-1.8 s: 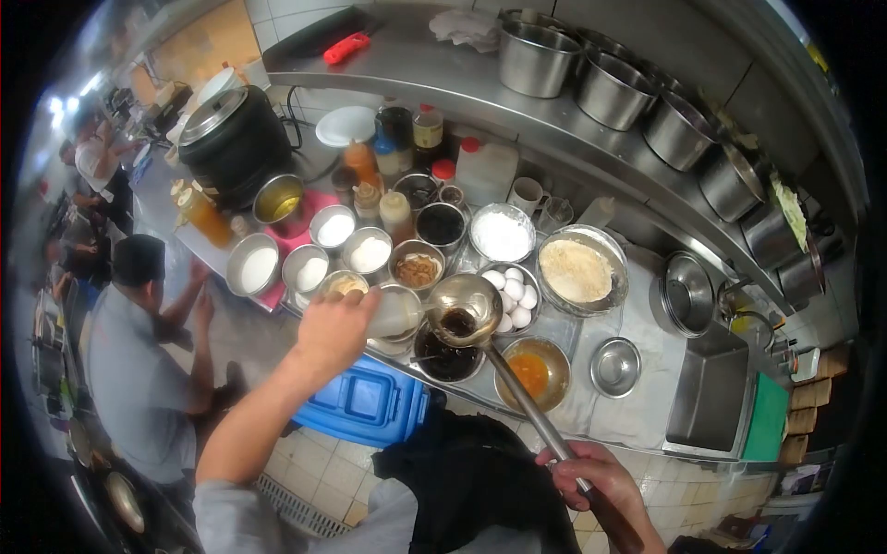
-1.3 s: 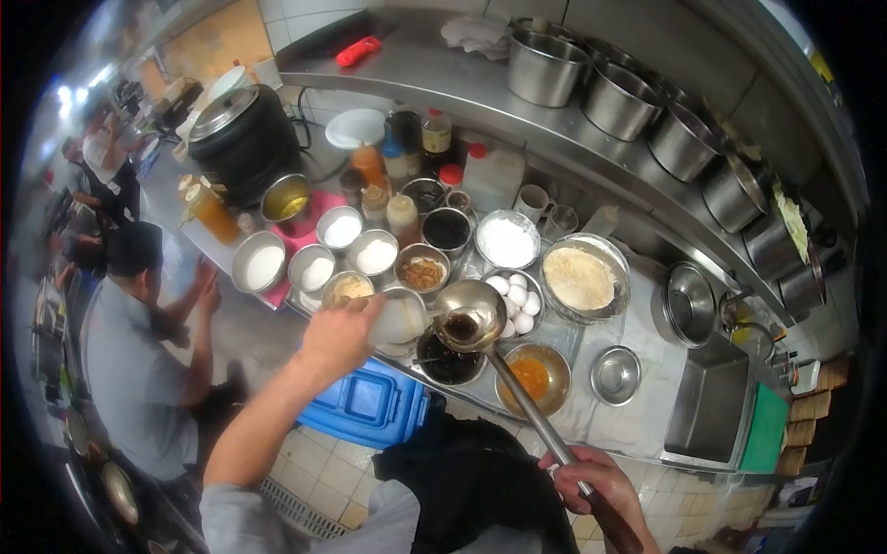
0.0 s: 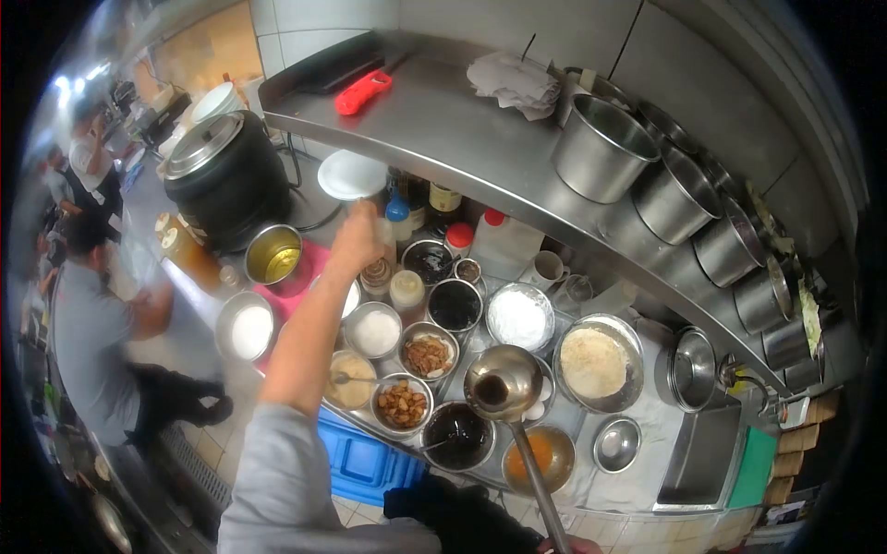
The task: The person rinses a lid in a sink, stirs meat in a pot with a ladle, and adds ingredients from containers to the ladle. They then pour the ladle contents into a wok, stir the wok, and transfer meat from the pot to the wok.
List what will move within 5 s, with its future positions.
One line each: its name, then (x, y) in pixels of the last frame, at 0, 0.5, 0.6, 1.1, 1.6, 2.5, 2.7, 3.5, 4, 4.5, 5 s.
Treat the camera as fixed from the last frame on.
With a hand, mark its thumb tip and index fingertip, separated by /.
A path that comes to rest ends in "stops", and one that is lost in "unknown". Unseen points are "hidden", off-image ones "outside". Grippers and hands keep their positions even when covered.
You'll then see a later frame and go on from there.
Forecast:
long steel ladle with wooden handle: (521, 436) (500, 476) (480, 508) outside hidden hidden hidden hidden hidden hidden hidden
translucent squeeze bottle: (380, 238) (372, 265) (372, 265) hidden hidden hidden hidden hidden hidden hidden hidden
left hand: (386, 236)/(373, 207) (327, 465)/(313, 451) (345, 537)/(332, 527) outside outside outside outside outside unknown
right hand: outside/(543, 546) outside outside outside unknown

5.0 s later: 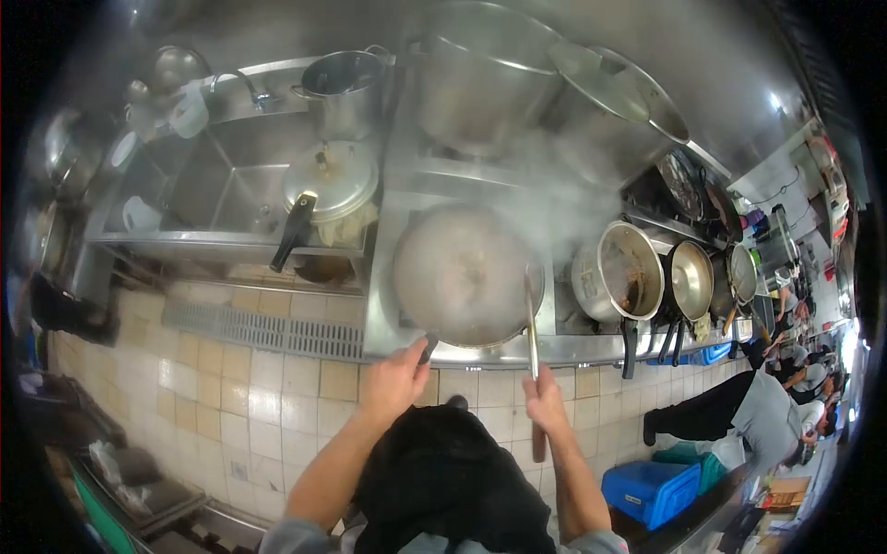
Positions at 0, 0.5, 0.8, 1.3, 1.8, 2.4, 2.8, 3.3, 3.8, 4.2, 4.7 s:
long steel ladle with wooden handle: (532, 339) (506, 343) (515, 355) (514, 327) (514, 367) (512, 334) (484, 357) (487, 329) (500, 333) (515, 323) (571, 336)
left hand: (426, 364)/(421, 339) (422, 365)/(418, 340) (424, 360)/(421, 336) (399, 378)/(387, 351) (337, 427)/(326, 415) (398, 390)/(381, 361) (423, 364)/(416, 340) (417, 364)/(412, 339) (421, 363)/(415, 339) (423, 363)/(417, 339) (411, 371)/(400, 339)
right hand: (529, 379)/(535, 368) (519, 403)/(524, 394) (511, 391)/(515, 390) (513, 388)/(521, 372) (555, 448)/(559, 420) (510, 386)/(516, 375) (500, 424)/(502, 410) (516, 401)/(523, 374) (504, 417)/(512, 396) (510, 397)/(524, 379) (566, 407)/(574, 384)

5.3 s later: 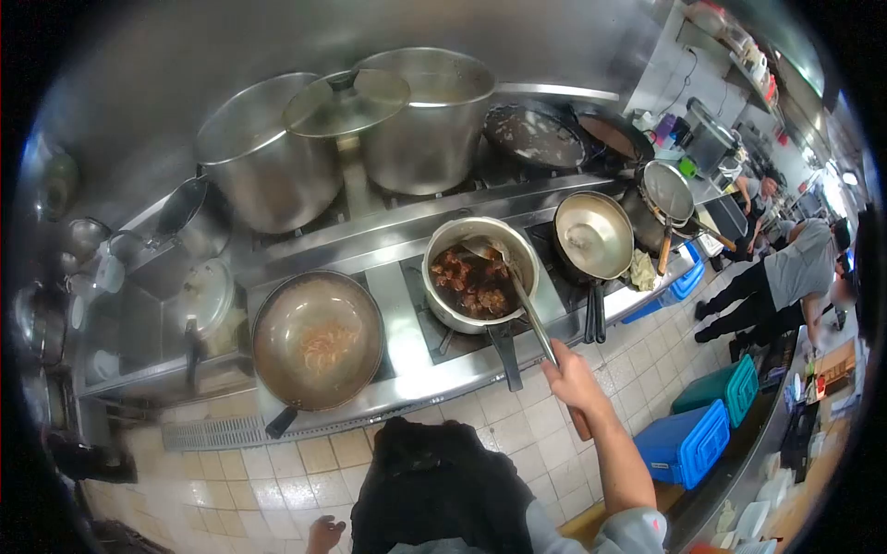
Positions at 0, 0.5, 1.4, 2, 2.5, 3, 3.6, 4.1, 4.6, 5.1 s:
long steel ladle with wooden handle: (528, 307) (514, 302) (513, 294) (522, 286) (514, 309) (512, 303) (544, 287) (534, 287) (543, 305) (543, 323)
left hand: (343, 522)/(331, 516) (347, 517)/(336, 508) (344, 518)/(334, 512) (340, 518)/(334, 513) (340, 516)/(333, 510) (357, 509)/(349, 505) (429, 467)/(424, 463) (516, 371)/(516, 372) (490, 376)/(490, 375) (491, 376)/(491, 373)
right hand: (546, 360)/(552, 340) (530, 348)/(536, 328) (546, 347)/(553, 338) (559, 347)/(566, 318) (539, 349)/(554, 349) (552, 341)/(567, 342) (597, 298)/(595, 299) (593, 295)/(580, 300) (598, 329)/(579, 333) (604, 377)/(586, 367)

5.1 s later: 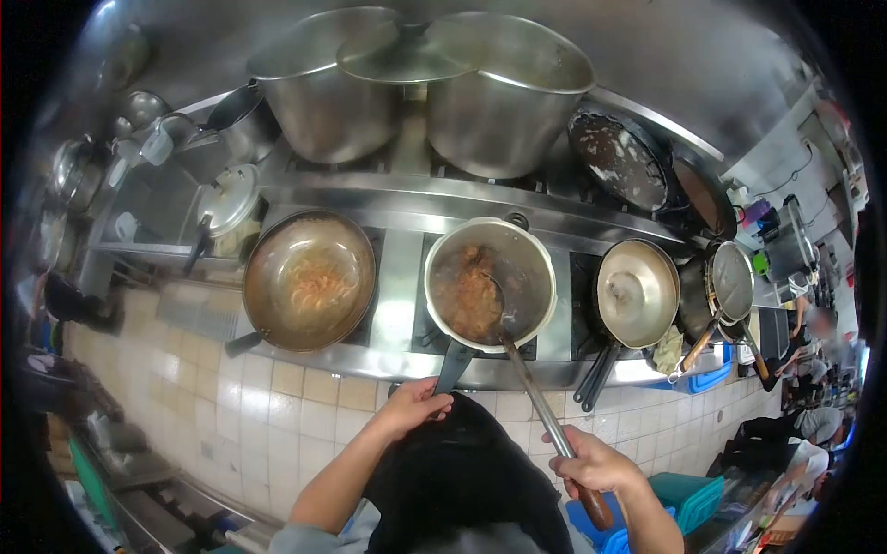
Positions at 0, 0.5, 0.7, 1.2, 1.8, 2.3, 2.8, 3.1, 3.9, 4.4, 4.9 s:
long steel ladle with wooden handle: (524, 374) (523, 377) (531, 373) (538, 367) (379, 349) (328, 319) (361, 317) (490, 331) (512, 349) (521, 353) (517, 362)
portion of braised meat pieces: (471, 298) (469, 301) (468, 296) (495, 292) (367, 260) (312, 285) stops
left hand: (449, 396)/(453, 392) (448, 395)/(453, 388) (447, 399)/(448, 382) (424, 413)/(423, 391) (294, 448)/(292, 438) (285, 478)/(282, 469) (282, 454)/(282, 447) (289, 447)/(290, 440) (299, 461)/(302, 455) (297, 460)/(299, 454) (313, 471)/(311, 465)
right hand: (553, 465)/(544, 442) (553, 466)/(542, 442) (571, 455)/(554, 433) (574, 453)/(558, 432) (430, 459)/(419, 428) (352, 398)/(357, 368) (384, 411)/(383, 385) (487, 447)/(491, 418) (524, 422)/(537, 392) (522, 402)/(533, 385) (516, 406)/(521, 397)

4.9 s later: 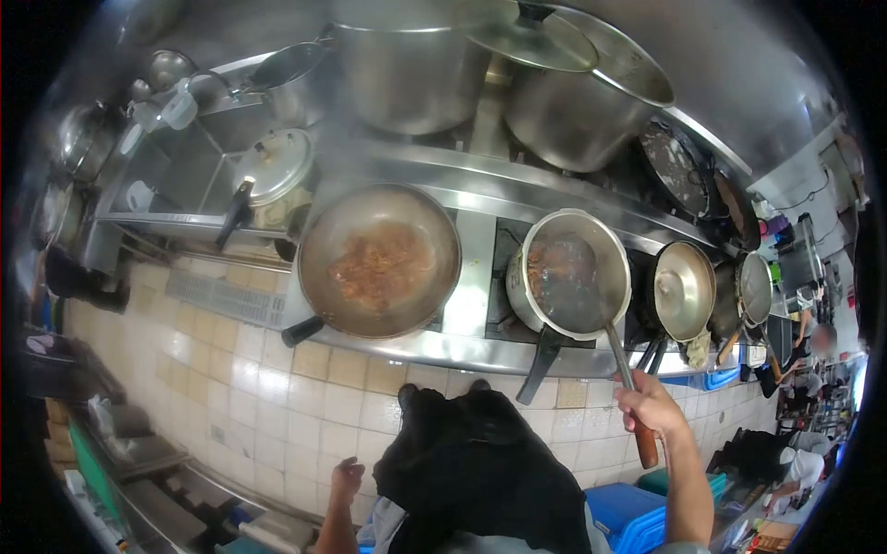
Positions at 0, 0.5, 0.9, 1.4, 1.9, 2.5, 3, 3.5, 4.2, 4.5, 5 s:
long steel ladle with wooden handle: (617, 349) (616, 350) (634, 356) (632, 349) (628, 363) (608, 370) (609, 368) (624, 354) (633, 350) (610, 328) (460, 334)
portion of braised meat pieces: (546, 267) (546, 267) (546, 267) (551, 292) (553, 288) (551, 288) (549, 286) (541, 280) (573, 260) (546, 229) (406, 248)
left hand: (359, 464)/(355, 457) (360, 470)/(357, 459) (359, 487)/(354, 476) (362, 502)/(356, 492) (358, 487)/(352, 478) (355, 484)/(348, 475) (356, 487)/(350, 478) (340, 496)/(333, 488) (348, 484)/(342, 475) (349, 484)/(343, 474) (338, 497)/(334, 490)
right hand: (619, 389)/(617, 381) (627, 393)/(619, 384) (654, 392)/(643, 386) (661, 384)/(644, 381) (656, 418)/(638, 408) (618, 444)/(609, 426) (627, 432)/(614, 418) (651, 400)/(631, 390) (660, 423)/(641, 408) (655, 427)/(631, 408) (507, 413)/(490, 395)

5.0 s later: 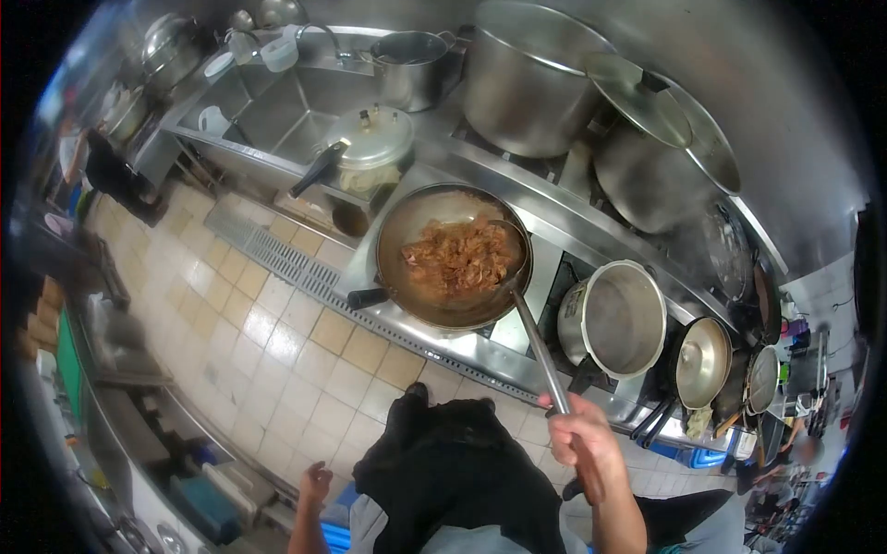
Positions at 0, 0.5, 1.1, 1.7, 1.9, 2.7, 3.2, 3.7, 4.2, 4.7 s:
long steel ladle with wooden handle: (535, 339) (529, 325) (505, 372) (512, 329) (552, 320) (644, 389) (647, 368) (663, 388) stops
portion of braised meat pieces: (484, 253) (471, 240) stops
left hand: (327, 469)/(324, 461) (326, 454)/(322, 447) (367, 322)/(347, 289) (363, 313)/(348, 284) (348, 345)/(335, 320) (353, 434)/(343, 422) (372, 446)/(363, 434) (368, 452)/(358, 441) (377, 462)/(369, 454) (394, 489)/(390, 482)
right hand: (559, 417)/(544, 399) (539, 410)/(548, 388) (538, 466)/(546, 438) (524, 422)/(535, 397) (550, 427)/(556, 402) (627, 449)/(627, 437) (642, 421)/(646, 413) (661, 432)/(658, 434) (685, 427)/(679, 435) (687, 417)/(668, 421)

